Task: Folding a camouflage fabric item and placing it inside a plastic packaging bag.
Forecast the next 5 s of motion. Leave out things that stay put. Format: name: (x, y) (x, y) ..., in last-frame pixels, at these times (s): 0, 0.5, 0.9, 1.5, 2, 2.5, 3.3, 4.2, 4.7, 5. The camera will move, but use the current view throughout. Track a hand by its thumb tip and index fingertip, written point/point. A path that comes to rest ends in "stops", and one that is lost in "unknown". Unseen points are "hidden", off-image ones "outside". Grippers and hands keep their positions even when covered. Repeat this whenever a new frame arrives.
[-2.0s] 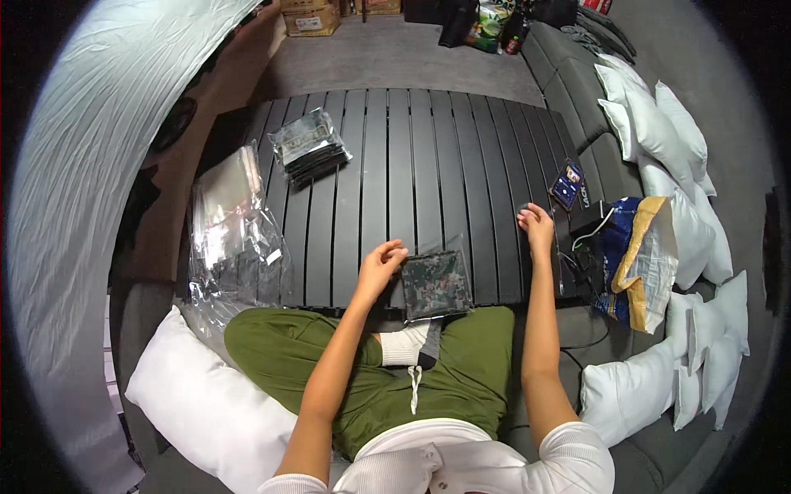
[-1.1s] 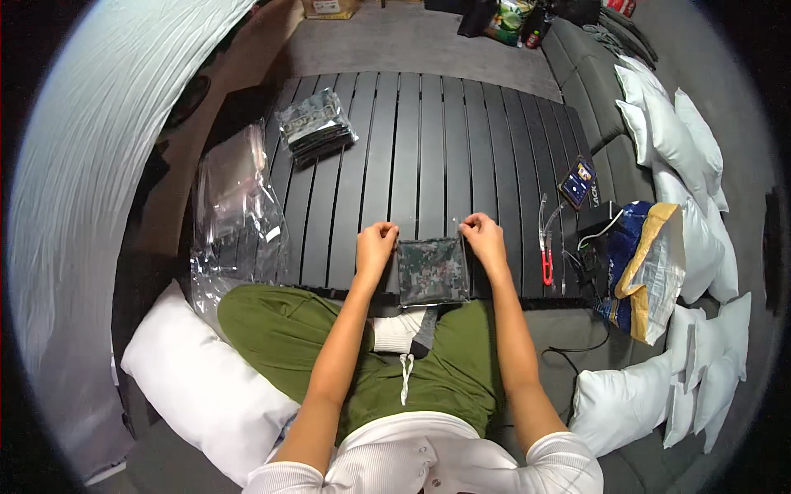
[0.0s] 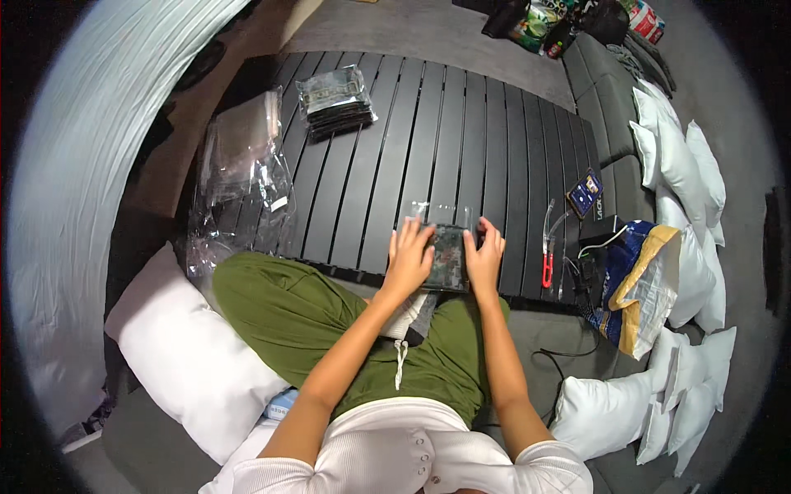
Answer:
camouflage fabric in clear plastic bag: (441, 256) (436, 252) (452, 231) (447, 271) (432, 273) (432, 264) stops
left hand: (430, 250)/(429, 225) (413, 209)/(401, 212) (407, 223)/(406, 222) (407, 252)/(406, 253) (404, 234)/(400, 237) (405, 214)/(405, 216) (402, 216)/(404, 216) (401, 232)/(401, 229) (398, 240)/(401, 236) (397, 243)/(401, 239)
right hand: (467, 234)/(481, 220) (468, 214)/(475, 222) (502, 238)/(501, 238) (497, 271)/(495, 272) (476, 245)/(475, 249) (470, 225)/(467, 223) (472, 228)/(469, 226) (472, 239)/(471, 236) (473, 246)/(473, 242) (473, 250)/(473, 244)

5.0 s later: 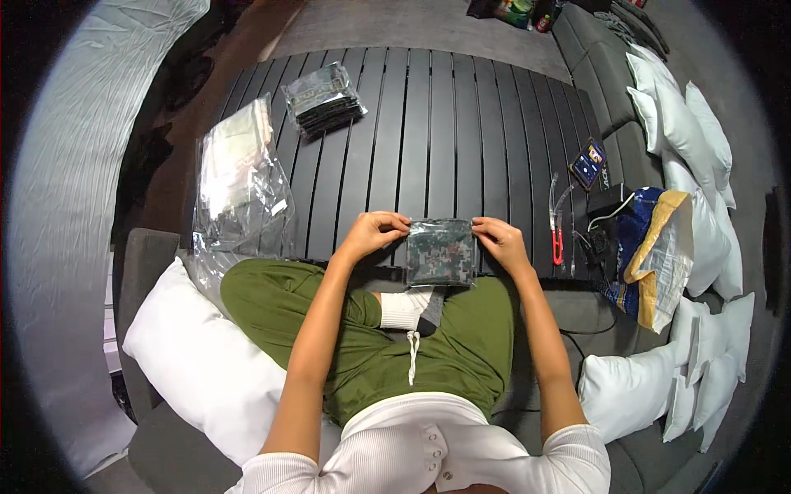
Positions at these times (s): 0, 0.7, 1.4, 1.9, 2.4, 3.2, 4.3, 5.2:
camouflage fabric in clear plastic bag: (440, 253) (442, 257) (442, 250) (440, 213) (437, 215) (433, 225) (438, 229) (432, 235)
left hand: (401, 234)/(405, 229) (429, 229)/(438, 221) (415, 220)/(411, 219) (391, 258)/(394, 248) (430, 222)/(421, 196) (466, 232)/(466, 208) (436, 231)/(428, 205) (410, 241)/(393, 223)
right hand: (479, 233)/(479, 227) (471, 234)/(462, 226) (478, 223)/(477, 212) (505, 260)/(505, 251) (444, 230)/(459, 199) (475, 250)/(481, 254) (448, 234)/(449, 209) (474, 238)/(478, 229)

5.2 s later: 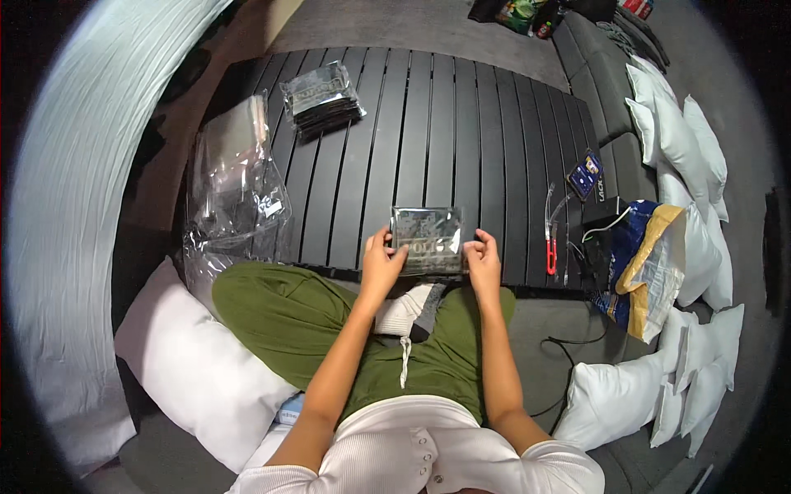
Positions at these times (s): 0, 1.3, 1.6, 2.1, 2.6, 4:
camouflage fabric in clear plastic bag: (428, 241) (392, 227) (368, 170) (327, 113) (316, 95) (321, 102)
left hand: (406, 246)/(388, 227) (342, 182)/(325, 151) (330, 195)/(350, 188) (296, 113)/(295, 115) (290, 102)/(282, 105) (318, 95)/(308, 83)
right hand: (469, 245)/(474, 235) (402, 200)/(409, 193) (400, 167)/(406, 143) (356, 95)/(362, 69) (339, 88)/(338, 77) unknown

